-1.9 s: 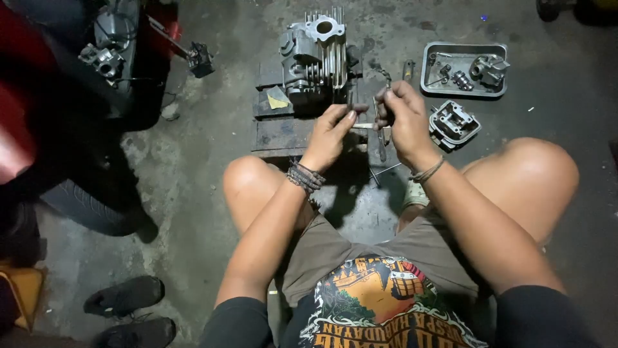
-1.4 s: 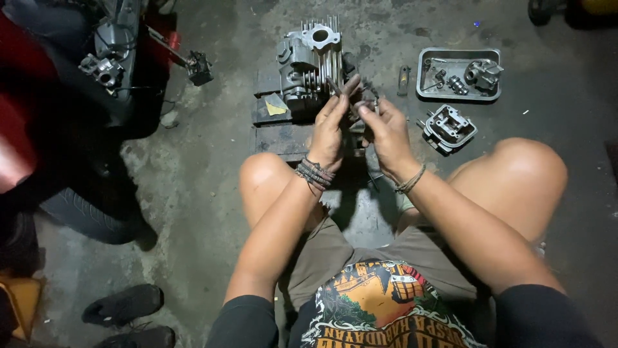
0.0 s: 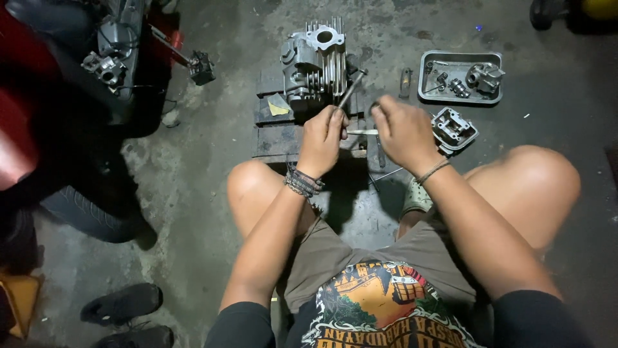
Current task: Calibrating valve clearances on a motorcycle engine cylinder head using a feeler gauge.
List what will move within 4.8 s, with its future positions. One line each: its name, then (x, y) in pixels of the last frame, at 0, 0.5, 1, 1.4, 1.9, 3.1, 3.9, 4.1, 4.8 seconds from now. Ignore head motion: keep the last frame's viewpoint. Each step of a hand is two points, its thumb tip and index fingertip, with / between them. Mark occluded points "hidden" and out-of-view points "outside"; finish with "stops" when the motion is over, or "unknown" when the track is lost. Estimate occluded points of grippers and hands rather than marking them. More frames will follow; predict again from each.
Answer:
long steel bolt: (350, 92) (352, 95) (352, 99) stops
right hand: (374, 112)/(382, 116) (377, 109)/(387, 117) (380, 111)/(390, 117) (374, 123)/(382, 128) (378, 116)/(384, 122) (375, 125)/(382, 127) (378, 130)/(384, 126) (387, 122)/(395, 120) (394, 112)/(395, 107)

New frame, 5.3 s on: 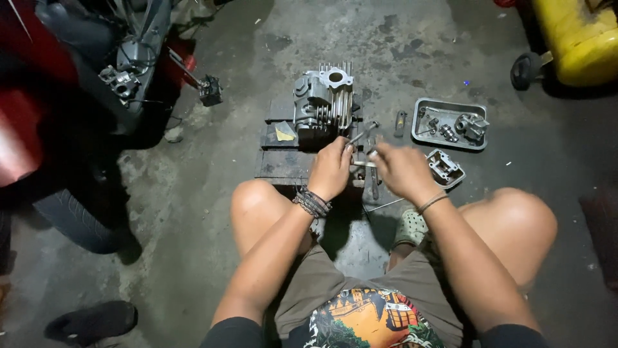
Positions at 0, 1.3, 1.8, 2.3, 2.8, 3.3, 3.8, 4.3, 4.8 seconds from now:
metal wrench: (372, 149) (365, 154) (372, 149) (387, 135) (383, 139) (370, 151) (372, 149) (384, 138) (384, 141)
left hand: (348, 148)/(352, 151) (345, 146)/(350, 148) (345, 144)/(349, 144) (345, 143)/(347, 143) (347, 145)/(348, 141) (346, 145)/(347, 141) (345, 144)/(346, 140) (347, 143)/(346, 138) (350, 146)/(351, 141)
right hand: (377, 161)/(380, 159) (371, 165)/(373, 163) (377, 158)/(376, 156) (390, 143)/(391, 141) (386, 149)/(388, 150) (374, 162)/(375, 160) (375, 159)/(376, 157) (387, 150)/(389, 147) (386, 150)/(390, 156)

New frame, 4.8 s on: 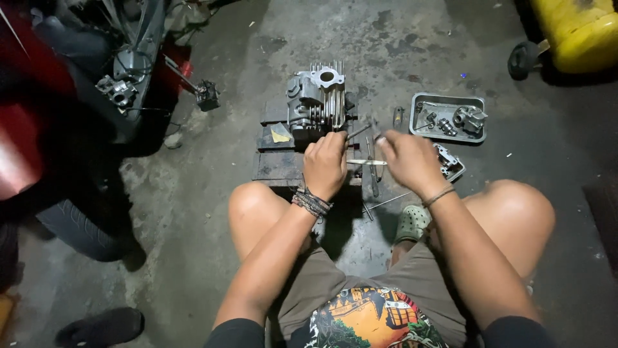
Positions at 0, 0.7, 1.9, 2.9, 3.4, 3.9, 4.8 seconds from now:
metal wrench: (380, 135) (390, 133) (387, 133) (364, 151) (364, 149) (373, 139) (385, 128)
left hand: (347, 142)/(347, 137) (347, 143)/(349, 135) (348, 141)/(347, 137) (339, 138)/(350, 155) (336, 136)/(349, 154) (335, 136)/(347, 156) (333, 140)/(337, 158)
right hand: (383, 145)/(388, 150) (394, 141)/(399, 146) (392, 142)/(397, 144) (372, 161)/(372, 159) (370, 158)/(376, 159) (379, 147)/(381, 144) (389, 133)/(393, 131)

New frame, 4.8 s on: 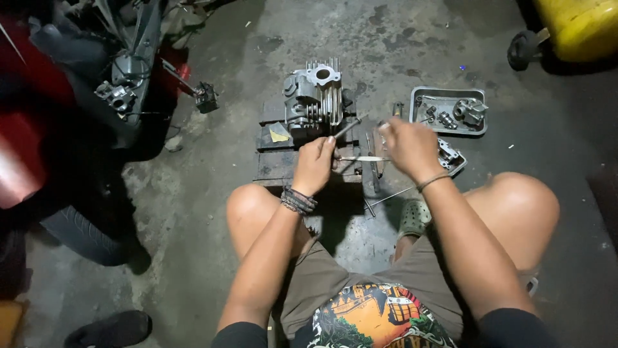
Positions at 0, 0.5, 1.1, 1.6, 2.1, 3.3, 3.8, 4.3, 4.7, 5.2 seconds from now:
long steel bolt: (347, 129) (343, 129) (346, 135) (350, 138) (356, 138) (357, 140) (352, 133) (356, 136) (348, 129) (342, 124)
metal wrench: (382, 125) (385, 127) (381, 126) (367, 143) (381, 130) (378, 136) (377, 128) (376, 139) (372, 132) (369, 135)
left hand: (330, 139)/(335, 157) (332, 141)/(326, 154) (341, 144)/(332, 154) (344, 145)/(337, 152) (349, 145)/(340, 151) (345, 145)/(340, 147) (344, 140)/(337, 145) (351, 142)/(341, 147) (339, 138)/(330, 150) (331, 131)/(328, 144)
right hand: (386, 129)/(390, 128) (387, 135)/(391, 132) (385, 134)/(385, 132) (374, 149)/(373, 149) (386, 136)/(388, 139) (384, 143)/(384, 146) (384, 136)/(382, 138) (382, 146)/(379, 146) (378, 141)/(376, 136) (374, 144)/(374, 141)

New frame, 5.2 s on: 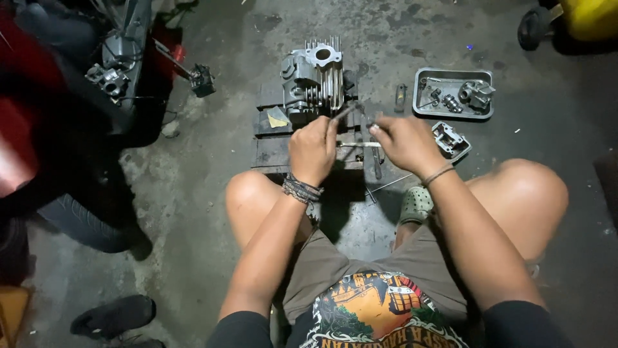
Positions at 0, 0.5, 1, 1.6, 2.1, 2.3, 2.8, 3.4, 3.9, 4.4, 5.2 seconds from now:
long steel bolt: (344, 113) (342, 111) (336, 105) (335, 104) (345, 111) (337, 110) (349, 115) (344, 111) (341, 109) stops
metal wrench: (372, 124) (370, 118) (377, 115) (381, 108) (378, 112) (385, 108) (390, 106) (384, 117) (389, 113) (392, 105) (386, 112)
left hand: (333, 121)/(329, 134) (328, 120)/(328, 132) (316, 115)/(327, 135) (313, 115)/(326, 134) (322, 119)/(332, 138) (316, 118)/(326, 137) (324, 121)/(334, 141) (319, 120)/(330, 138) (317, 118)/(329, 137) stops
right hand: (377, 133)/(377, 130) (376, 128)/(376, 121) (383, 124)/(381, 115) (388, 118)/(383, 112) (385, 119)/(380, 113) (390, 115)/(385, 110) (397, 111)/(394, 127) (392, 122)/(391, 130) (396, 122)/(389, 120) (397, 117)/(389, 111) (393, 120)/(387, 117)

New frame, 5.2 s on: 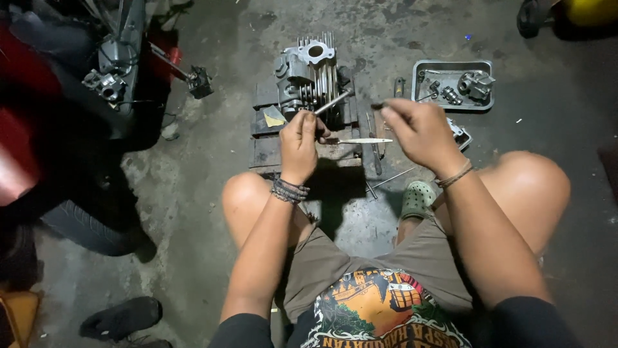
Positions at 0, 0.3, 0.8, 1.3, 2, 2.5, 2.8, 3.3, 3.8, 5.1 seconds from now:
long steel bolt: (332, 102) (329, 100) (333, 104) (334, 104) (334, 107) (335, 111) (334, 111) (325, 102) (331, 104) (365, 115)
metal wrench: (380, 105) (373, 123) (380, 101) (378, 99) (380, 110) (372, 112) (376, 104) (370, 120) (388, 94) (392, 91)
left hand: (308, 114)/(321, 131) (305, 111)/(318, 128) (308, 112)/(323, 133) (308, 110)/(323, 132) (306, 109)/(322, 132) (309, 112)/(325, 134) (307, 112)/(323, 133) (299, 106)/(320, 125) (302, 108)/(321, 127) (342, 125)/(358, 141)
right hand: (388, 114)/(382, 110) (380, 131)/(379, 128) (388, 113)/(380, 104) (386, 110)/(379, 101) (389, 119)/(383, 109) (381, 122)/(375, 114) (386, 116)/(380, 106) (379, 128)/(375, 123) (396, 103)/(391, 97) (393, 103)/(384, 98)

